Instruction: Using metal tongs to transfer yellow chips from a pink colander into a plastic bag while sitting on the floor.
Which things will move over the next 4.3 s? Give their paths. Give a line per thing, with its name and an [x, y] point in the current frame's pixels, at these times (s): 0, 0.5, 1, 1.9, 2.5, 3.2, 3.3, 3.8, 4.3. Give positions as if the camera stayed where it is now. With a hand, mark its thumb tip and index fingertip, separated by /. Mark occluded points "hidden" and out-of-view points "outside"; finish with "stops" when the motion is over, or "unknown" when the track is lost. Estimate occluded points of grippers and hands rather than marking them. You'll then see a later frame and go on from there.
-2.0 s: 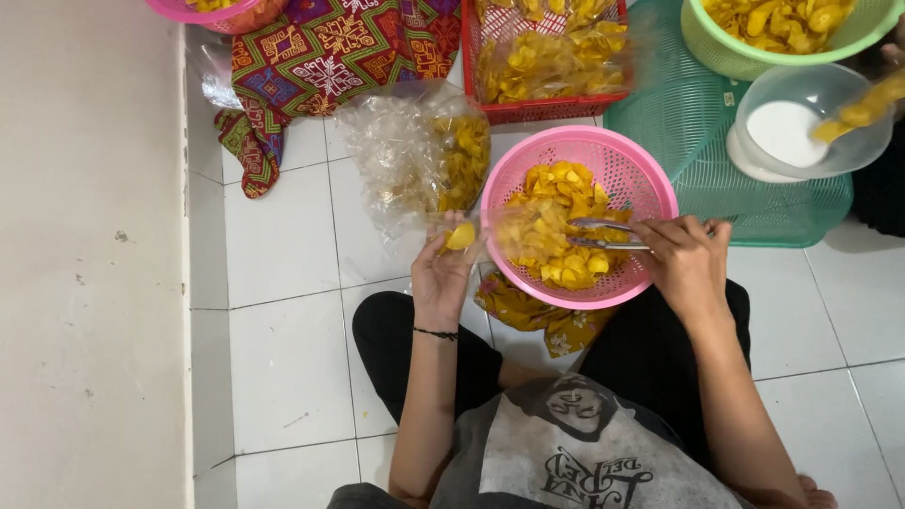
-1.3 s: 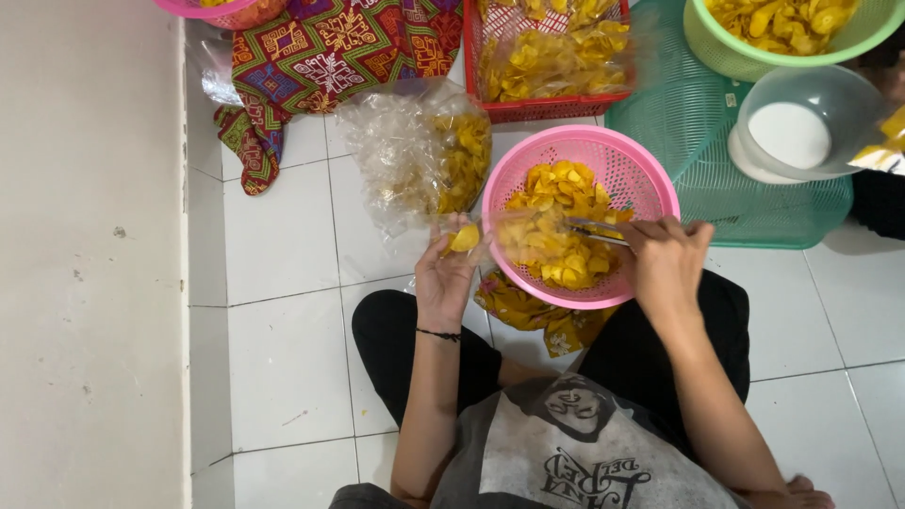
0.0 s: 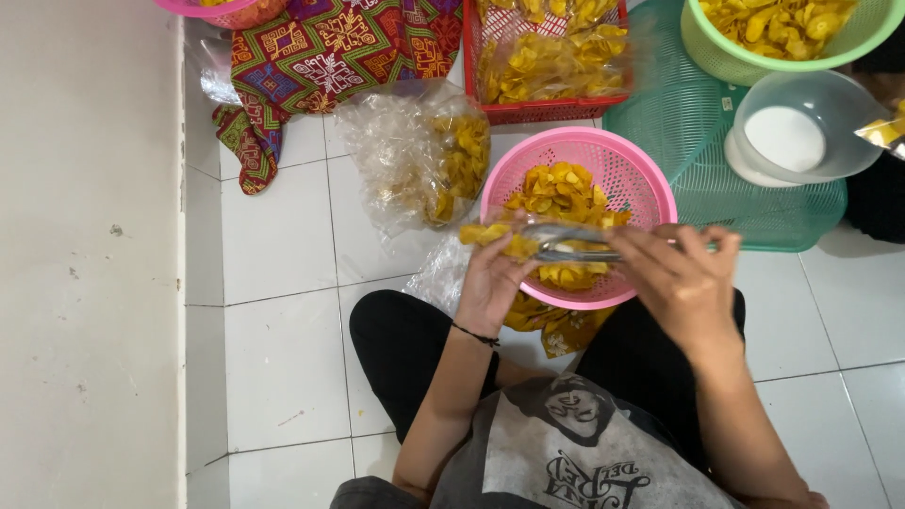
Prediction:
metal tongs: [587, 243] [649, 218] [617, 186] [700, 234] [587, 234] [652, 220] [680, 207] [624, 200] [641, 195]
narrow clear plastic bag of chips: [526, 238] [497, 229] [498, 231] [510, 237] [521, 231] [506, 228] [492, 228] [486, 222] [487, 223]
yellow chip: hidden hidden hidden [610, 224] [518, 235] hidden hidden hidden hidden
left hand: [505, 234]/[499, 213] [465, 234]/[468, 219] [464, 232]/[463, 219] [468, 244]/[456, 218] [507, 238]/[517, 217] [457, 232]/[465, 214] [450, 233]/[457, 225] [430, 225]/[440, 212] [433, 228]/[437, 213]
right hand: [622, 250]/[611, 239] [665, 232]/[661, 211] [636, 185]/[622, 173] [750, 238]/[748, 220] [618, 235]/[604, 218] [683, 227]/[694, 206] [716, 223]/[723, 197] [638, 216]/[636, 196] [648, 209]/[651, 190]

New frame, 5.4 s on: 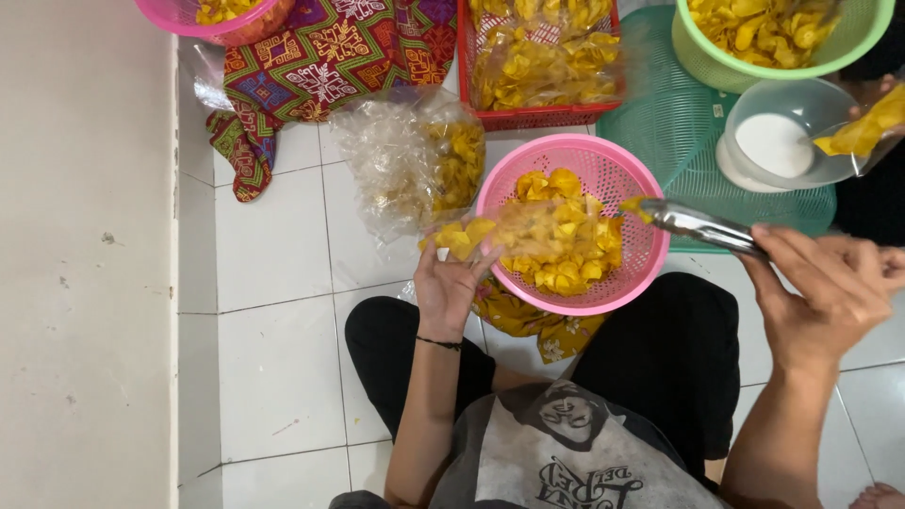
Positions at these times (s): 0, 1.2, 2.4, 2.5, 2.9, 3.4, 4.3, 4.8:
metal tongs: [714, 230] [596, 248] [557, 253] [554, 253] [564, 245] [631, 252] [623, 253] [705, 236]
narrow clear plastic bag of chips: [498, 230] [534, 243] [511, 220] [510, 221] [512, 224] stops
yellow chip: [635, 206] [527, 247] hidden hidden hidden hidden hidden hidden
left hand: [432, 240]/[448, 223] [483, 240]/[510, 225] [440, 236]/[454, 223] [438, 237]/[452, 224] [435, 239]/[448, 227] [438, 242]/[456, 234] stops
right hand: [743, 250]/[761, 228] [624, 249]/[612, 234] [564, 270]/[564, 250] [557, 267]/[559, 253] [565, 258]/[569, 253] [647, 268]/[641, 234] [646, 261]/[638, 239] [724, 251]/[747, 235]

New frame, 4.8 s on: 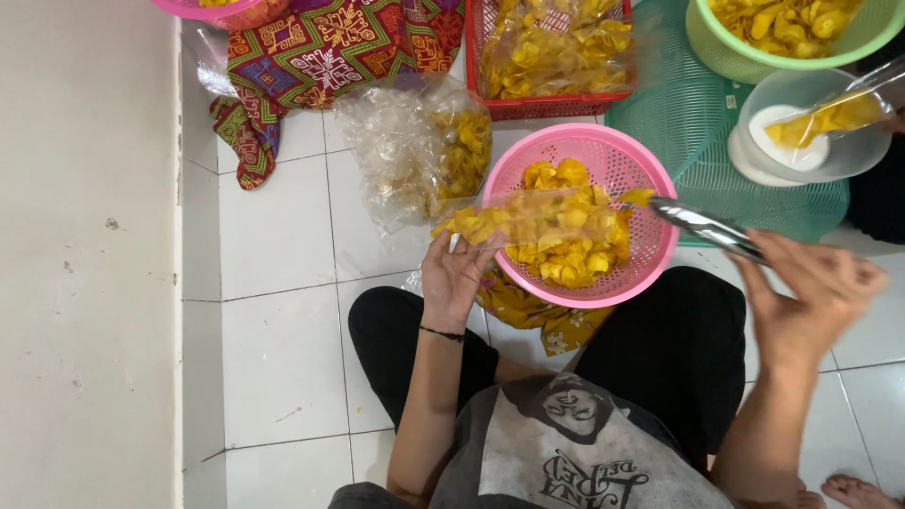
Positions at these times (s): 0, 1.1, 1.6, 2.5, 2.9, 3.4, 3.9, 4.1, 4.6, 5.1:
metal tongs: [714, 230] [599, 236] [717, 207] [618, 244] [650, 244] [730, 254] [635, 242] [648, 237] [660, 244] [595, 243]
narrow clear plastic bag of chips: [519, 219] [542, 224] [519, 213] [521, 216] [519, 219] [522, 222] [545, 233] [542, 229] [518, 216] [511, 216]
yellow chip: [638, 198] [527, 229] hidden hidden hidden hidden hidden hidden hidden hidden
yellow chip: hidden hidden hidden hidden hidden [634, 221] [562, 235] hidden hidden hidden
left hand: [446, 234]/[464, 226] [483, 228]/[507, 214] [451, 227]/[470, 215] [452, 222]/[468, 210] [447, 233]/[469, 221] [449, 231]/[471, 220] [493, 235]/[510, 229] [482, 233]/[501, 220] [448, 235]/[471, 225] [439, 224]/[454, 220]
right hand: [733, 247]/[757, 231] [636, 234]/[625, 223] [727, 235]/[762, 204] [621, 256]/[621, 244] [666, 263]/[672, 236] [784, 279]/[785, 247] [669, 257]/[663, 230] [680, 261]/[684, 228] [676, 266]/[679, 232] [611, 249]/[602, 236]

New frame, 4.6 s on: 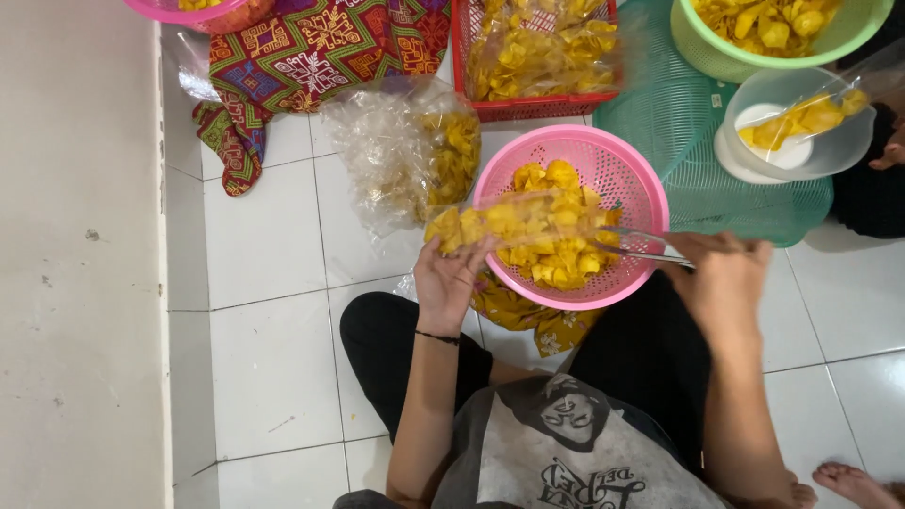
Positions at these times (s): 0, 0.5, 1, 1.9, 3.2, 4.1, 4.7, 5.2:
metal tongs: [651, 246] [587, 246] [631, 238] [659, 234] [673, 245] [686, 210] [629, 243] [699, 221]
narrow clear plastic bag of chips: [509, 221] [502, 220] [499, 220] [515, 226] [534, 235] [514, 220] [499, 216] [493, 222]
left hand: [439, 241]/[462, 230] [429, 230]/[445, 225] [430, 241]/[450, 227] [443, 241]/[468, 229] [477, 240]/[495, 229] [450, 238]/[463, 235] [436, 239]/[455, 231] [427, 242]/[446, 237]
right hand: [667, 268]/[669, 234] [602, 252]/[593, 239] [651, 248]/[648, 225] [693, 250]/[707, 227] [692, 275]/[705, 237] [700, 240]/[721, 204] [656, 252]/[645, 232] [751, 238]/[753, 215]

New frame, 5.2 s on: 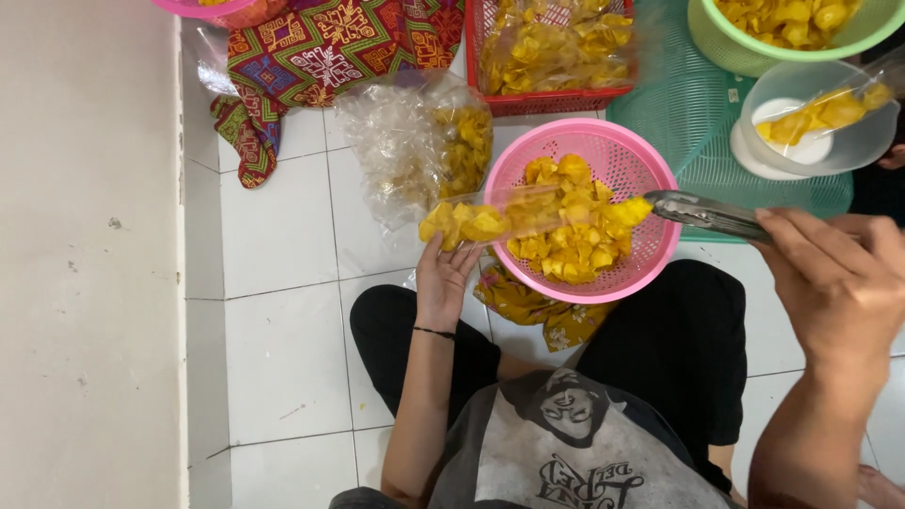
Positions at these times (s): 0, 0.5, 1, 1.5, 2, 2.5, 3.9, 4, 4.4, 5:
metal tongs: [714, 216] [643, 211] [626, 219] [662, 197] [613, 185] [653, 206] [641, 248] [651, 252] [619, 237] [680, 209]
narrow clear plastic bag of chips: [503, 216] [523, 220] [526, 221] [512, 216] [506, 214] [505, 217] [515, 224] [515, 224] [527, 222] [521, 211]
yellow chip: [629, 212] [565, 215] hidden hidden hidden hidden hidden hidden hidden hidden
yellow chip: hidden hidden hidden hidden hidden [580, 172] [570, 231] [576, 233] [548, 228] hidden
left hand: [437, 235]/[455, 231] [459, 236]/[471, 236] [461, 234]/[475, 233] [444, 235]/[464, 232] [438, 230]/[453, 229] [440, 237]/[457, 232] [450, 236]/[462, 233] [447, 236]/[456, 234] [469, 234]/[480, 232] [452, 235]/[468, 242]
right hand: [767, 235]/[770, 211] [688, 210]/[667, 195] [651, 247]/[651, 202] [673, 218]/[681, 185] [620, 195]/[622, 185] [660, 226]/[672, 199] [668, 269]/[669, 240] [678, 272]/[678, 242] [648, 254]/[647, 222] [698, 243]/[725, 202]

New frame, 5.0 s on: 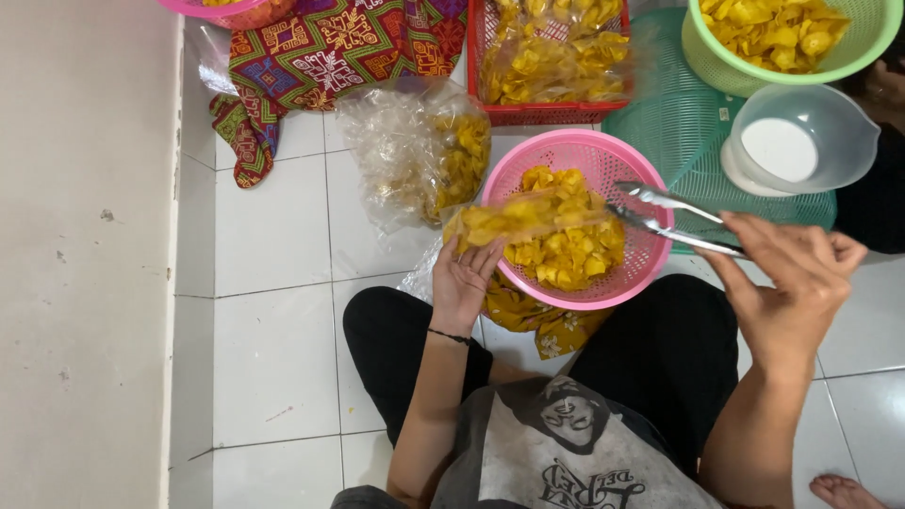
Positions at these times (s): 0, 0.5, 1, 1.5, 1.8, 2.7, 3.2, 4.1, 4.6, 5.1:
metal tongs: [682, 221] [645, 231] [624, 216] [662, 242] [669, 236] [667, 227] [713, 226] [647, 242] [631, 231] [647, 229]
yellow chip: hidden hidden hidden hidden hidden hidden [636, 182] [569, 231] hidden hidden
right hand: [697, 255]/[725, 216] [662, 253]/[667, 221] [631, 236]/[635, 212] [676, 260]/[688, 233] [676, 254]/[689, 225] [682, 249]/[693, 222] [718, 253]/[749, 226] [676, 264]/[682, 238] [666, 250]/[665, 218] [657, 247]/[664, 223]

